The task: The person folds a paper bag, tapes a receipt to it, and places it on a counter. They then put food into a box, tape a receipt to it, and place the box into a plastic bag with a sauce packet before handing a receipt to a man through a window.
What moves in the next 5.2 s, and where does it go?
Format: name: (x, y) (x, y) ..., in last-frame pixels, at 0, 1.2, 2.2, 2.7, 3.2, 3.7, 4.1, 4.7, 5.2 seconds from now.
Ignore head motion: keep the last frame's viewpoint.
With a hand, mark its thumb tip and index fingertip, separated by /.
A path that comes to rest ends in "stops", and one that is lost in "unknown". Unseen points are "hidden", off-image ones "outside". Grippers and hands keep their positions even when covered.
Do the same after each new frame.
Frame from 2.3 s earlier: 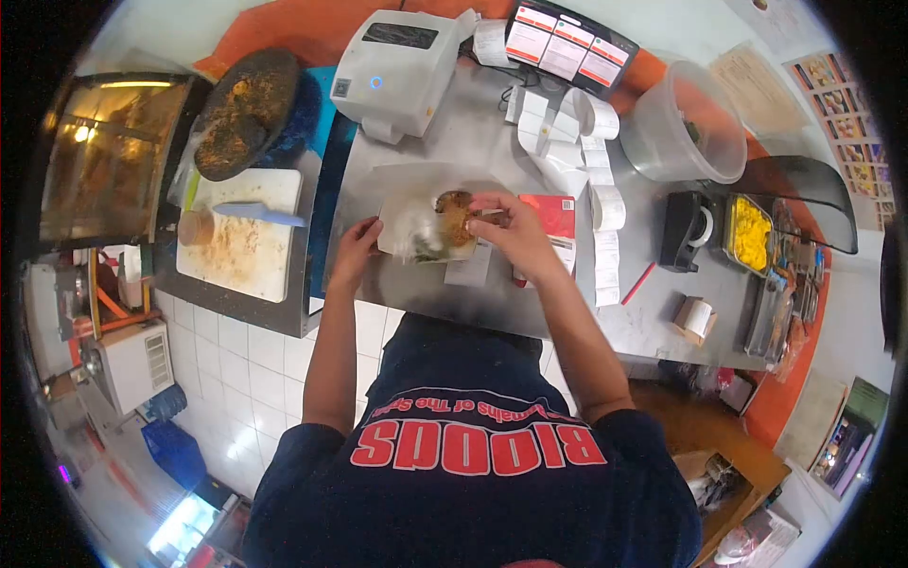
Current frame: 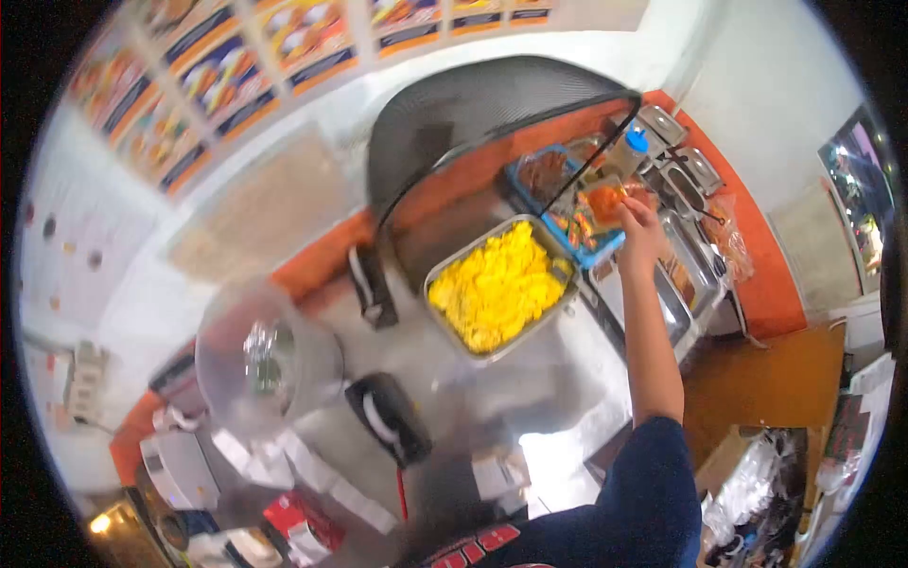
left hand: (303, 561)/(292, 560) outside/(235, 564) outside/(239, 567) outside/(258, 566) (271, 565)/(243, 548) (269, 564)/(245, 549) (267, 564)/(242, 545) outside/(222, 559) (266, 564)/(237, 551)
right hand: (623, 224)/(625, 217) (261, 547)/(258, 542) (275, 567)/(251, 548) (282, 565)/(261, 549) (285, 545)/(279, 536) (407, 435)/(424, 417) (444, 434)/(452, 431) outside (379, 465)/(390, 462)

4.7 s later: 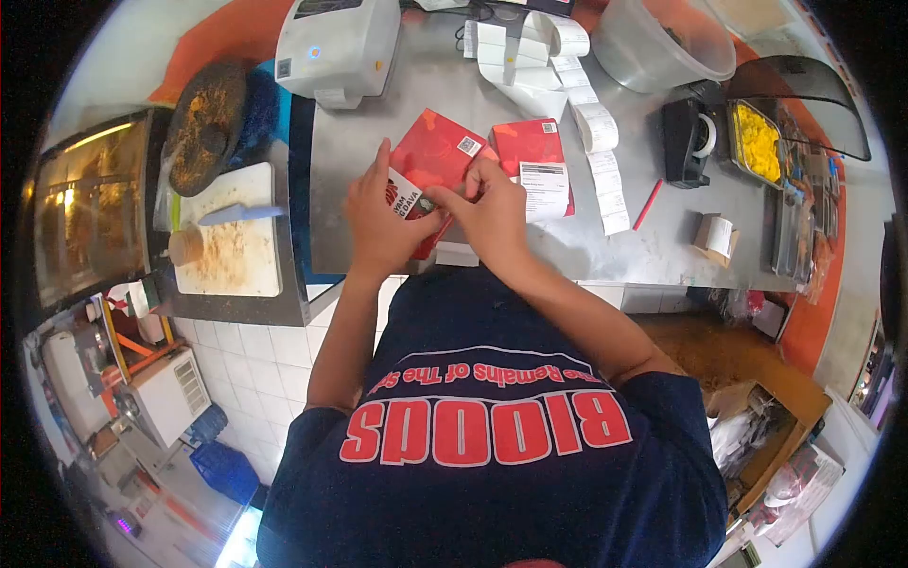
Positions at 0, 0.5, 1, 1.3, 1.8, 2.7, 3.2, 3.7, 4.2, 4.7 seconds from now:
red food box: (430, 168) (411, 168) (393, 176) (393, 176) (393, 176) (382, 171) (377, 184) stops
curled white receipt: (455, 254) (455, 254) (455, 254) (469, 250) (437, 193) (359, 207) (349, 216) (341, 214) (349, 214) (363, 212)
left hand: (442, 212)/(390, 145) (418, 206)/(385, 164) (423, 246)/(426, 265) (444, 238)/(444, 259) (418, 198)/(415, 204) (355, 197)/(360, 184) (340, 207)/(345, 192) (335, 212)/(338, 199) (346, 216)/(355, 201) (352, 219)/(368, 202)
right hand: (437, 192)/(473, 194) (705, 162)/(713, 166) (701, 185)/(702, 184) (680, 195)/(682, 201) (654, 173)/(652, 172) (391, 185)/(390, 175) (407, 171)/(410, 159) (386, 191)/(384, 178) (379, 200)/(379, 178) (421, 194)/(431, 193)

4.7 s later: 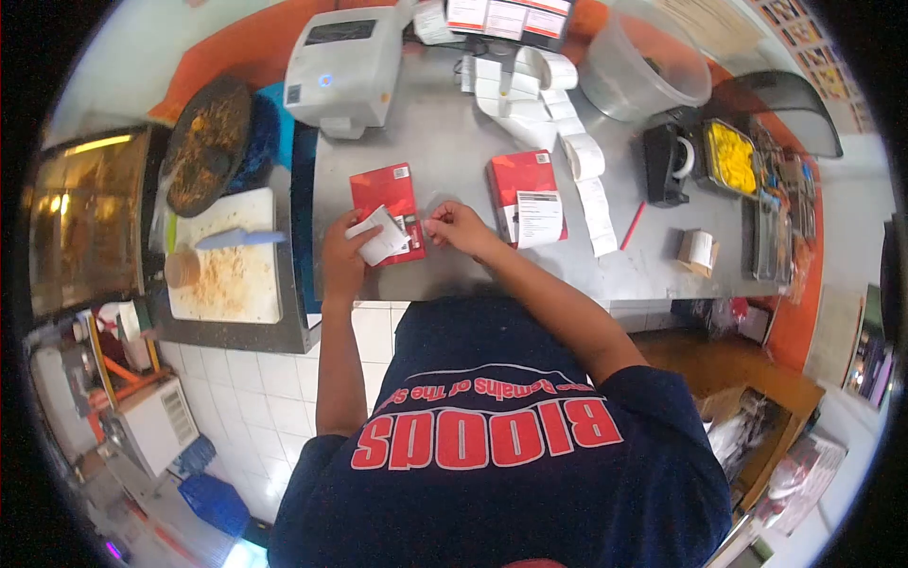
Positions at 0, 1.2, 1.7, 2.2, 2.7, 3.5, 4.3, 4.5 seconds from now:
curled white receipt: (380, 236) (627, 405) hidden hidden hidden hidden hidden hidden
brown paper bag with receipt: (698, 251) (705, 362) (673, 492) (684, 480) stops
white paper slip: hidden (704, 428) (704, 428) (724, 433) (727, 449) hidden hidden hidden
left hand: (361, 244)/(377, 229) (673, 361)/(681, 355) (699, 456)/(705, 456) (730, 443)/(730, 442) (728, 463)/(730, 458) (751, 417)/(746, 416) (761, 344)/(757, 339) (758, 383)/(756, 382)
right hand: (427, 222)/(435, 221) (687, 367)/(706, 371) (669, 488)/(672, 500) (690, 498)/(689, 503) (695, 508)/(697, 509) (735, 472)/(735, 460) (727, 476)/(724, 470) (721, 480)/(718, 475)

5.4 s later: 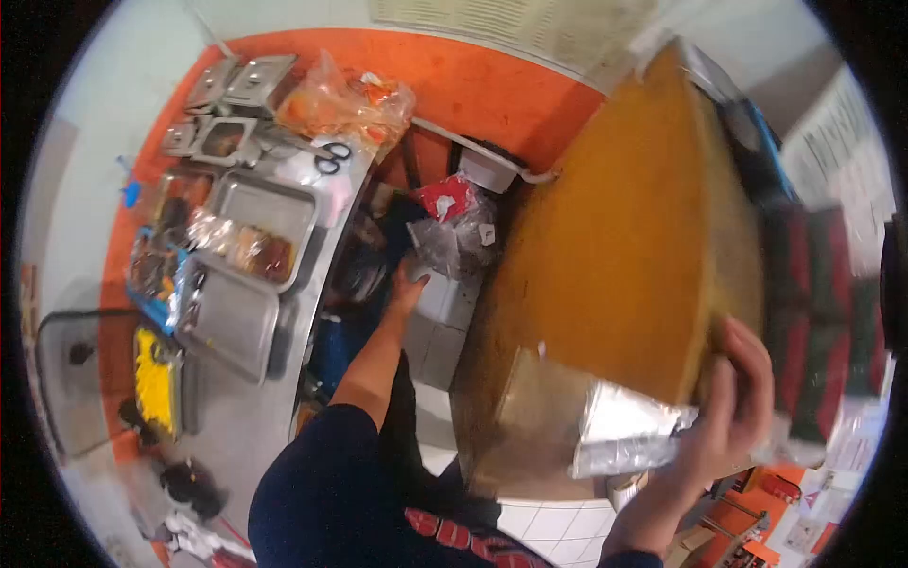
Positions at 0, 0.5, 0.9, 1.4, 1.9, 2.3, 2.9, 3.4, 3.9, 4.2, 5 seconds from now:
clear plastic bag: hidden hidden hidden hidden hidden hidden hidden hidden (648, 394) (648, 391) (738, 512)
red and clear plastic wrapper: (445, 199) (457, 194) (467, 227) (456, 240) (462, 217) (438, 236) (441, 247) (441, 247) (441, 247) hidden hidden
left hand: (430, 278)/(404, 258) (453, 211)/(427, 184) (464, 245)/(470, 229) (464, 253)/(463, 246) (460, 247)/(461, 228) (457, 254)/(458, 247) (446, 271)/(444, 272) (462, 404)/(452, 406) (657, 383)/(655, 378) (657, 378)/(653, 371) (718, 542)/(719, 538)
right hand: (724, 365)/(731, 337) (760, 328)/(767, 318) (757, 294)/(765, 290) (751, 271)/(761, 270) (754, 288)/(764, 284) (755, 290)/(765, 283) (750, 321)/(763, 306) outside/(679, 556) outside outside (735, 532)/(727, 517)

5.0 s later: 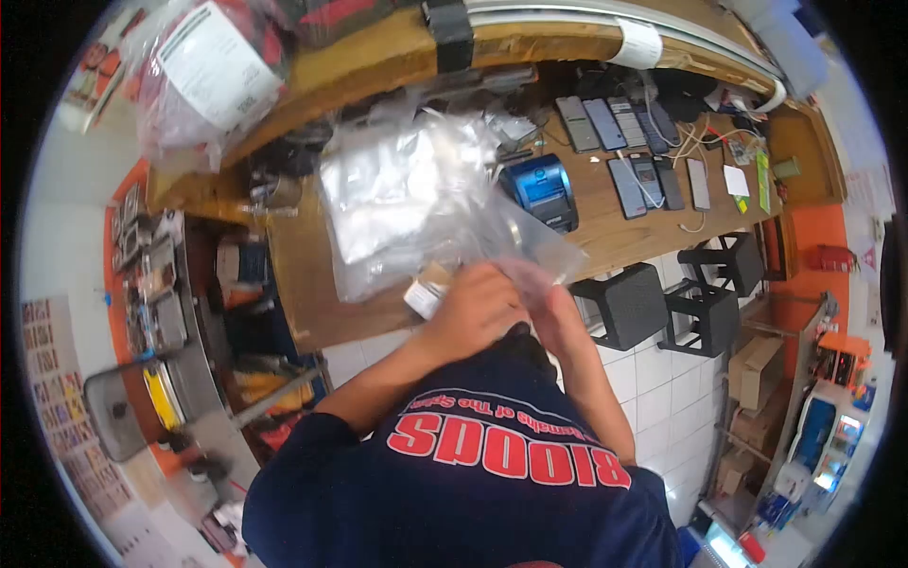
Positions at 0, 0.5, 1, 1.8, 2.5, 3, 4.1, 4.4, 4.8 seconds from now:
brown paper bag with receipt: (428, 291) (428, 291) (428, 291) (428, 291) (428, 291) (428, 291) (426, 300) (423, 299) (498, 258)
clear plastic bag: (518, 244) (669, 313) (670, 328) (663, 304) (635, 309) (621, 292) (338, 318) (340, 306) (405, 297)
left hand: (520, 316)/(516, 307) (625, 319)/(613, 266) (622, 309)/(621, 304) (633, 301)/(624, 304) (562, 322)/(555, 311) (566, 324)/(563, 330) (259, 353)/(254, 346) (263, 329)/(260, 317) (342, 304)/(357, 295)
right hand: (545, 285)/(512, 264) (703, 338)/(685, 336) (714, 312)/(707, 317) (707, 299)/(715, 288) (679, 299)/(684, 277) (664, 254)/(661, 254) (426, 326)/(428, 280) (422, 322)/(437, 277) (498, 277)/(517, 220)

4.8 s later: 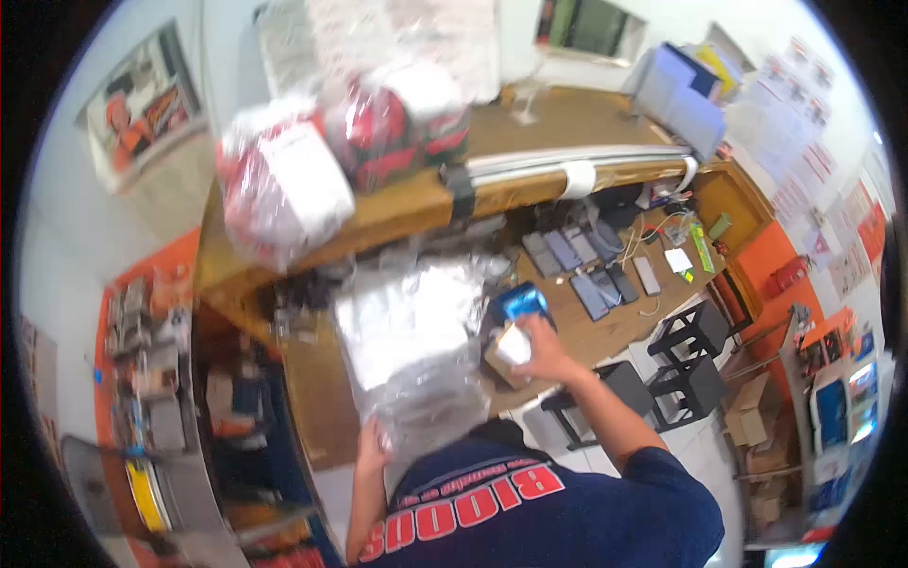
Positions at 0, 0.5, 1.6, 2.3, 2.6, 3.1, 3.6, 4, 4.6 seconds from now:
brown paper bag with receipt: (509, 351) (430, 414) (421, 404) (421, 404) (421, 404) (415, 424) (424, 413) (435, 408) (428, 397)
clear plastic bag: (430, 405) (427, 413) (427, 403) (429, 410) (432, 408) (435, 419) (439, 406) (440, 399) (451, 399)
left hand: (374, 413)/(385, 407) (382, 405)/(387, 407) (379, 413)/(371, 420) (365, 404)/(361, 413) (386, 405)/(379, 410) (387, 408)/(407, 408) (392, 422)/(380, 417) (396, 409)/(362, 375) (392, 446)/(347, 402)
right hand: (511, 365)/(519, 321) (448, 431)/(423, 403) (408, 409)/(399, 410) (473, 386)/(477, 381) (437, 413)/(420, 399) (439, 436)/(405, 400) (442, 426)/(416, 390) (451, 427)/(433, 387) (511, 408)/(513, 354)

